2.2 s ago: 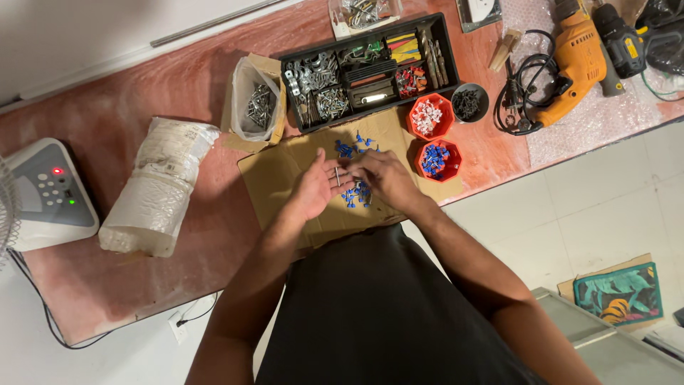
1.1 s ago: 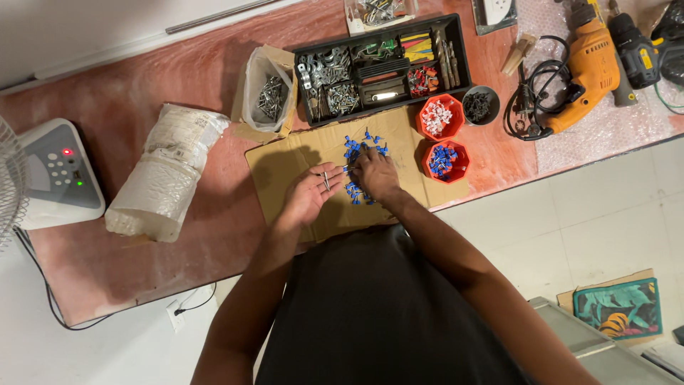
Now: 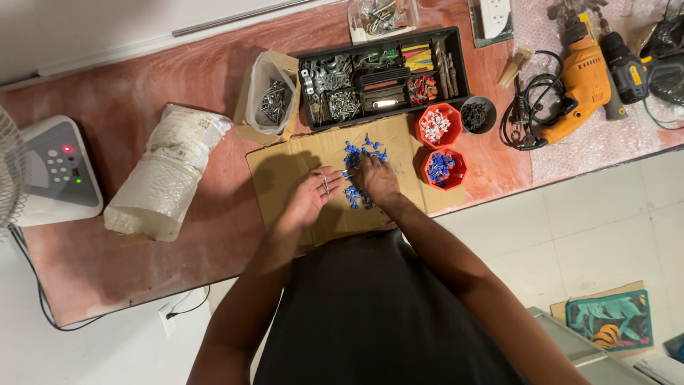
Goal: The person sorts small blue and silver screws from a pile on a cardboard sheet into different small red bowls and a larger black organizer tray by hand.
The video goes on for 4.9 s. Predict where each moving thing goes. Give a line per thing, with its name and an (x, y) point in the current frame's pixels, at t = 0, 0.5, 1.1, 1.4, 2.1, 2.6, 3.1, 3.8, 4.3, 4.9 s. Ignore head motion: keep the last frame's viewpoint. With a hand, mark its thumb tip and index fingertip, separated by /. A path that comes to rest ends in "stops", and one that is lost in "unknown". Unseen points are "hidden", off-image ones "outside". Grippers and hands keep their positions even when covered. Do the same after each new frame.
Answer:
bunch of silver screws: (325, 184) (332, 181) (347, 177) (346, 176) (355, 183) (349, 182) (298, 131) hidden hidden hidden
blue-headed screw: hidden (363, 174) (371, 179) (383, 178) hidden hidden hidden hidden hidden hidden
left hand: (319, 177)/(329, 171) (322, 169)/(338, 168) (337, 164)/(353, 158) (339, 166)/(352, 160) (348, 168)/(361, 170) (344, 169)/(356, 169) (287, 123)/(303, 110) (266, 63)/(274, 77) (309, 140)/(309, 139) (349, 174)/(349, 175)
right hand: (355, 175)/(361, 163) (370, 172)/(365, 169) (359, 184)/(357, 164) (388, 178)/(382, 163) (502, 167)/(461, 156) (468, 165)/(449, 159) (400, 169)/(387, 170) (400, 165)/(388, 166) (388, 180)/(388, 174) (380, 199)/(383, 193)

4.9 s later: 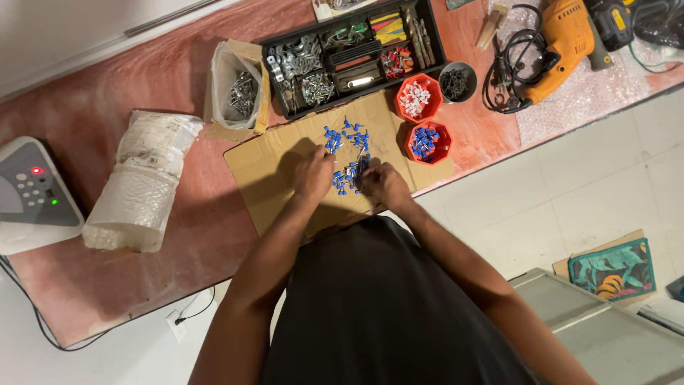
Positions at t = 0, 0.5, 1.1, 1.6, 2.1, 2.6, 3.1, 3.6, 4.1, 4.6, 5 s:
small white clip: hidden hidden hidden (371, 152) (393, 147) (401, 132) (409, 117) (416, 103) hidden hidden hidden
left hand: (330, 163)/(331, 164) (332, 159)/(332, 152) (311, 175)/(314, 169) (314, 175)/(316, 170) (319, 171)/(324, 165) (317, 170)/(321, 166) (313, 175)/(318, 171) (316, 172)/(322, 169) (313, 175)/(319, 171) (310, 176)/(315, 172) (313, 168)/(319, 165)
right hand: (364, 185)/(367, 178) (363, 189)/(364, 180) (346, 176)/(344, 159) (374, 154)/(371, 146) (411, 125)/(395, 116) (382, 143)/(392, 125) (381, 143)/(388, 117) (419, 108)/(415, 104) (384, 144)/(369, 102) (394, 111)/(395, 106) (427, 96)/(424, 88)

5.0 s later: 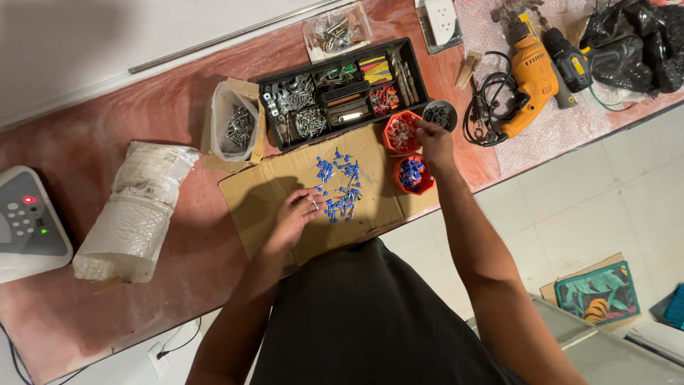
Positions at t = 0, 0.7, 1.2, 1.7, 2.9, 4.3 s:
long silver screw: (313, 201) (249, 145) hidden hidden hidden hidden
left hand: (309, 196)/(314, 193) (223, 136)/(245, 132) (233, 119)/(231, 119) (311, 212)/(308, 206) (332, 213)/(326, 206) (316, 212)/(312, 208)
right hand: (417, 129)/(414, 120) (354, 183)/(348, 181) (364, 187)/(358, 184) (365, 208)/(372, 199) (369, 193)/(359, 198) (343, 197)/(343, 189)

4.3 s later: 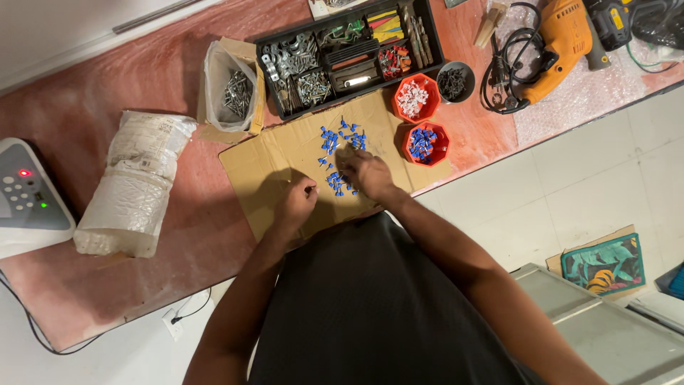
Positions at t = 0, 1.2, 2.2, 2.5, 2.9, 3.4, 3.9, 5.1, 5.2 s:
left hand: (317, 189)/(313, 184) (311, 187)/(308, 184) (305, 184)/(302, 180) (312, 187)/(308, 184) (315, 191)/(311, 188) (316, 193)/(311, 190) (315, 192)/(312, 189) (339, 226)/(343, 218) (341, 282)/(352, 271)
right hand: (345, 173)/(346, 165) (410, 100)/(388, 97) (409, 39)/(396, 51) (368, 157)/(369, 152) (352, 185)/(355, 177) (349, 182)/(353, 175) (374, 162)/(367, 164) (400, 69)/(390, 74) (380, 102)/(374, 105)

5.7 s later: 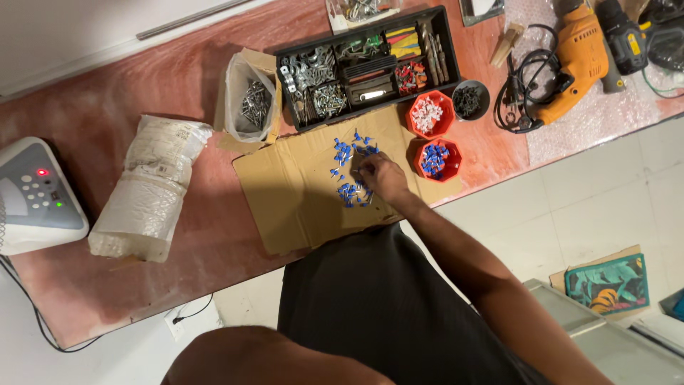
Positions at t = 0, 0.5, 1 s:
left hand: (363, 362)/(371, 349) (351, 215)/(346, 211) (329, 197)/(323, 189)

